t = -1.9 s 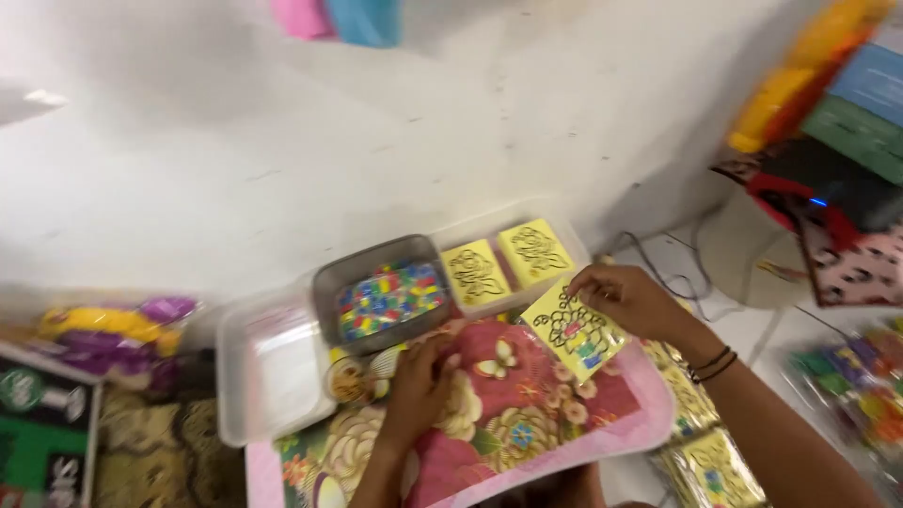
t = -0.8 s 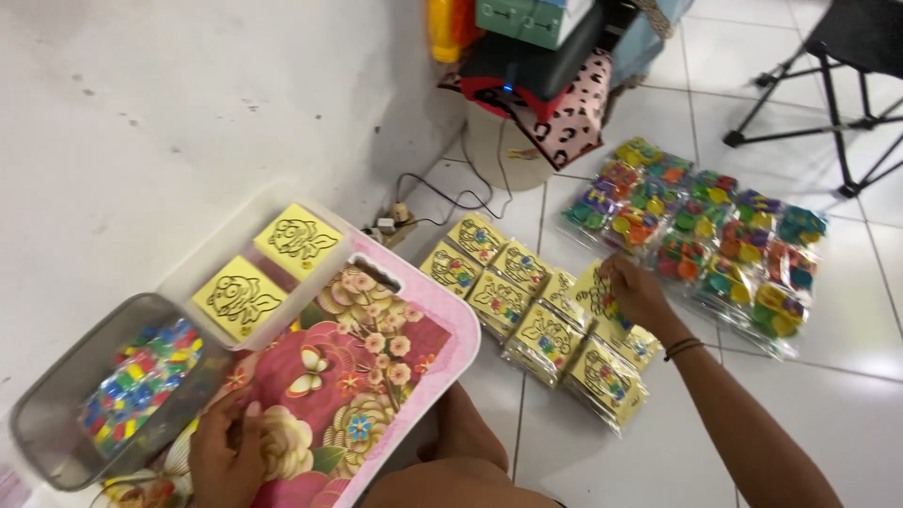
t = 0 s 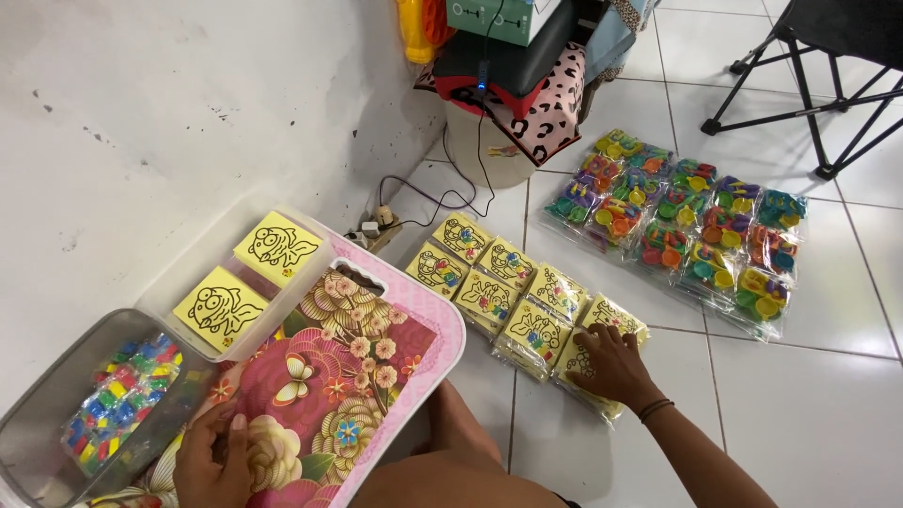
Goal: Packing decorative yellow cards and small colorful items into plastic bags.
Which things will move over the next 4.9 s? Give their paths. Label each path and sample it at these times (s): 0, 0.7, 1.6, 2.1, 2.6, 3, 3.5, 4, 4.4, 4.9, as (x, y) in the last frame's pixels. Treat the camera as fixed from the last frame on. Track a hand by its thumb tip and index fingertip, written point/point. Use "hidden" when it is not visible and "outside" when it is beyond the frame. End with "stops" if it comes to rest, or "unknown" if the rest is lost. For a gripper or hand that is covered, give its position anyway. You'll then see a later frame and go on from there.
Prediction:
left hand: (240, 418)/(232, 406) (240, 421)/(236, 405) (239, 421)/(232, 404) (239, 421)/(234, 403) (244, 424)/(239, 401) (231, 421)/(226, 396) (186, 432)/(196, 420) (179, 440)/(195, 423) (225, 457)/(224, 435) outside
right hand: (568, 376)/(576, 340) (565, 386)/(574, 350) (512, 361)/(511, 319) (507, 367)/(514, 320) (471, 269)/(480, 238) (265, 319)/(251, 299) (191, 424)/(205, 422) (214, 418)/(250, 415) (212, 401)/(258, 393) (221, 392)/(261, 388)

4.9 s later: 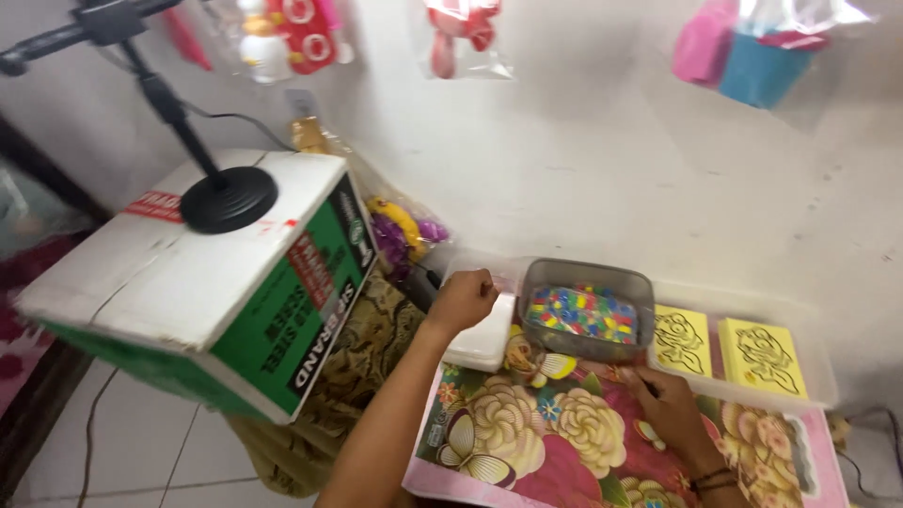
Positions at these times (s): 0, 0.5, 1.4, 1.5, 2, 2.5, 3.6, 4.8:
clear plastic bag: hidden (486, 317) (580, 310) (616, 366) (629, 411) (631, 395) stops
left hand: (495, 288)/(482, 299) (496, 329)/(472, 322) (578, 348)/(557, 337) (608, 399)/(605, 368) (631, 425)/(614, 401) (625, 386)/(618, 377) (614, 392)/(622, 383) (612, 386)/(610, 393)
right hand: (624, 372)/(639, 401) (632, 371)/(649, 399) (644, 381)/(648, 403) (663, 370)/(627, 380) (645, 377)/(636, 383) (659, 379)/(648, 387) (641, 382)/(645, 390) (667, 379)/(656, 384)

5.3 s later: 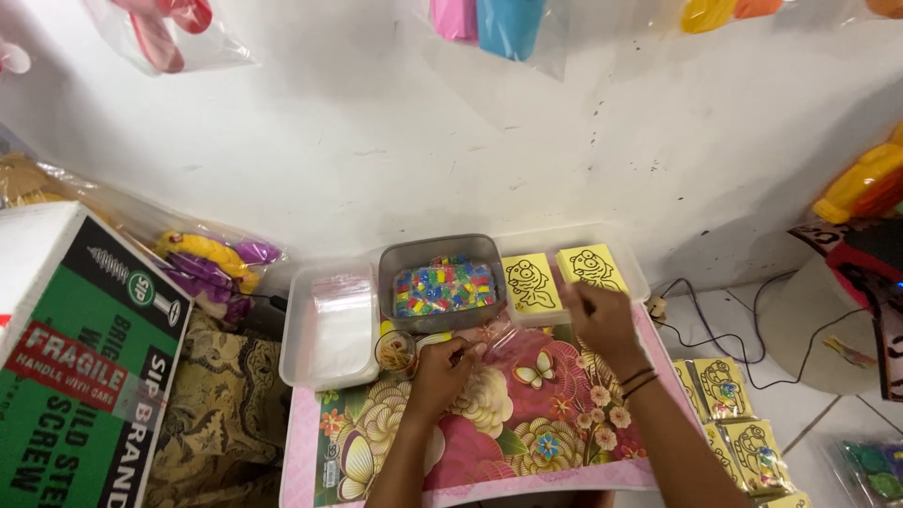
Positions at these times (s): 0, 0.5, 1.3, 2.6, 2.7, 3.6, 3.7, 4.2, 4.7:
yellow fish card: (591, 268) (591, 268) (578, 269) (572, 304) (569, 305) (542, 326) (542, 327) (537, 331) (529, 339)
clear plastic bag: (499, 350) (503, 348) (502, 348) (498, 360) (498, 361) (490, 372) stops
left hand: (477, 349)/(483, 360) (484, 345)/(485, 359) (482, 346)/(491, 342) (489, 354)/(487, 366) (485, 361)/(484, 366) (489, 360)/(484, 371) (485, 362)/(483, 373) (484, 364)/(479, 375) (488, 364)/(490, 367)
right hand: (564, 293)/(572, 313) (571, 266)/(595, 269) (602, 259)/(607, 272) (577, 325)/(605, 296) (575, 327)/(606, 292) (561, 339)/(577, 298) (561, 339)/(577, 298) (561, 338)/(567, 303) (541, 340)/(555, 303)

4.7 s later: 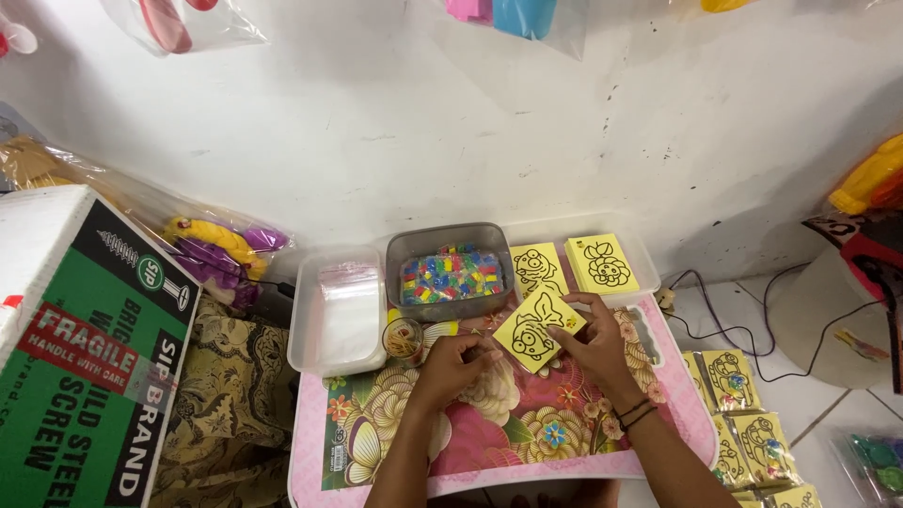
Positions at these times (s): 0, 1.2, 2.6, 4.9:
yellow fish card: (539, 329) (535, 334) (513, 345) (517, 347)
clear plastic bag: (501, 361) (516, 347) (519, 345) (525, 344)
left hand: (495, 354)/(497, 357) (495, 347)/(496, 348) (495, 345)/(495, 336) unknown
right hand: (549, 330)/(564, 293) (566, 318)/(572, 301) (551, 332)/(547, 323) (549, 337)/(552, 324)

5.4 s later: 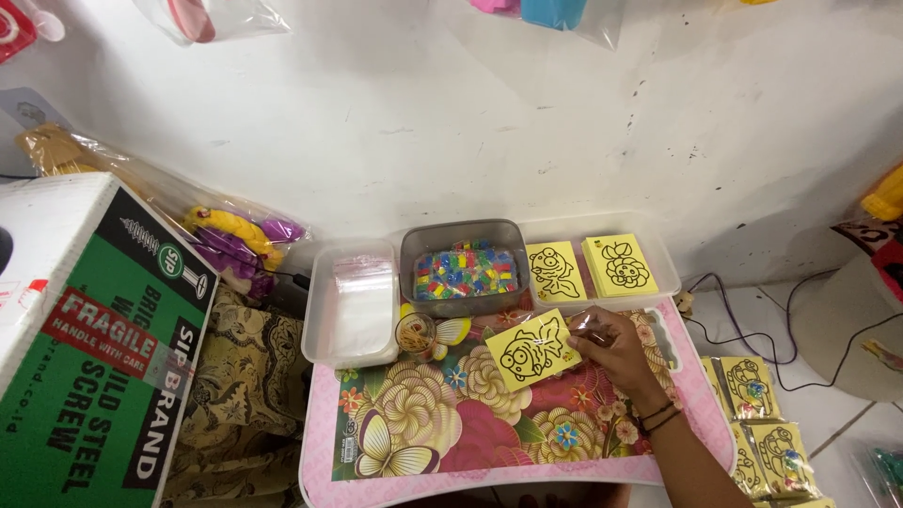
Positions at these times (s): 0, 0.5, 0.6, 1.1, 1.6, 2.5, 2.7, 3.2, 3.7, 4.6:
yellow fish card: (532, 350) (532, 351) (532, 351) (533, 350) (533, 343) (520, 349) (520, 350) (518, 356) (518, 357) (511, 356)
clear plastic bag: (540, 347) (541, 348) (541, 348) (541, 348) (540, 341) (526, 348) (526, 350) (524, 356) stops
right hand: (568, 341)/(570, 329) (568, 340)/(569, 330) (568, 341)/(569, 330) (569, 340)/(570, 328) (569, 338)/(572, 331) (597, 270)/(594, 285) (535, 271)/(528, 259) (490, 265)/(481, 271) (510, 247)/(505, 262) (585, 267)/(560, 242)

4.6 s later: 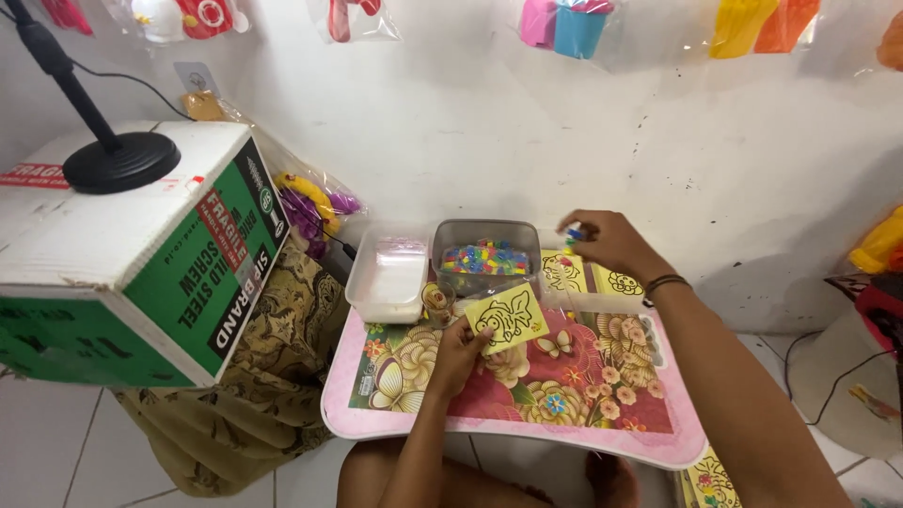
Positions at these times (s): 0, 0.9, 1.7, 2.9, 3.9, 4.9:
yellow fish card: (506, 317) (508, 321) (509, 320) (515, 336) (512, 349) (518, 340)
clear plastic bag: (514, 316) (518, 319) (519, 318) (525, 337) (521, 349) (529, 339)
small packet of colorful pieces: (573, 236) (555, 294) (534, 303) (520, 323) (518, 334) (514, 324)
left hand: (491, 328)/(490, 330) (493, 326)/(493, 327) (492, 321)/(495, 323) (498, 332)/(503, 327) (502, 333)/(501, 336) (508, 326)/(512, 325)
right hand: (577, 253)/(559, 233) (557, 300)/(550, 291) (548, 306)/(553, 285) (529, 324)/(538, 321) (519, 336)/(550, 342) (525, 326)/(525, 329)

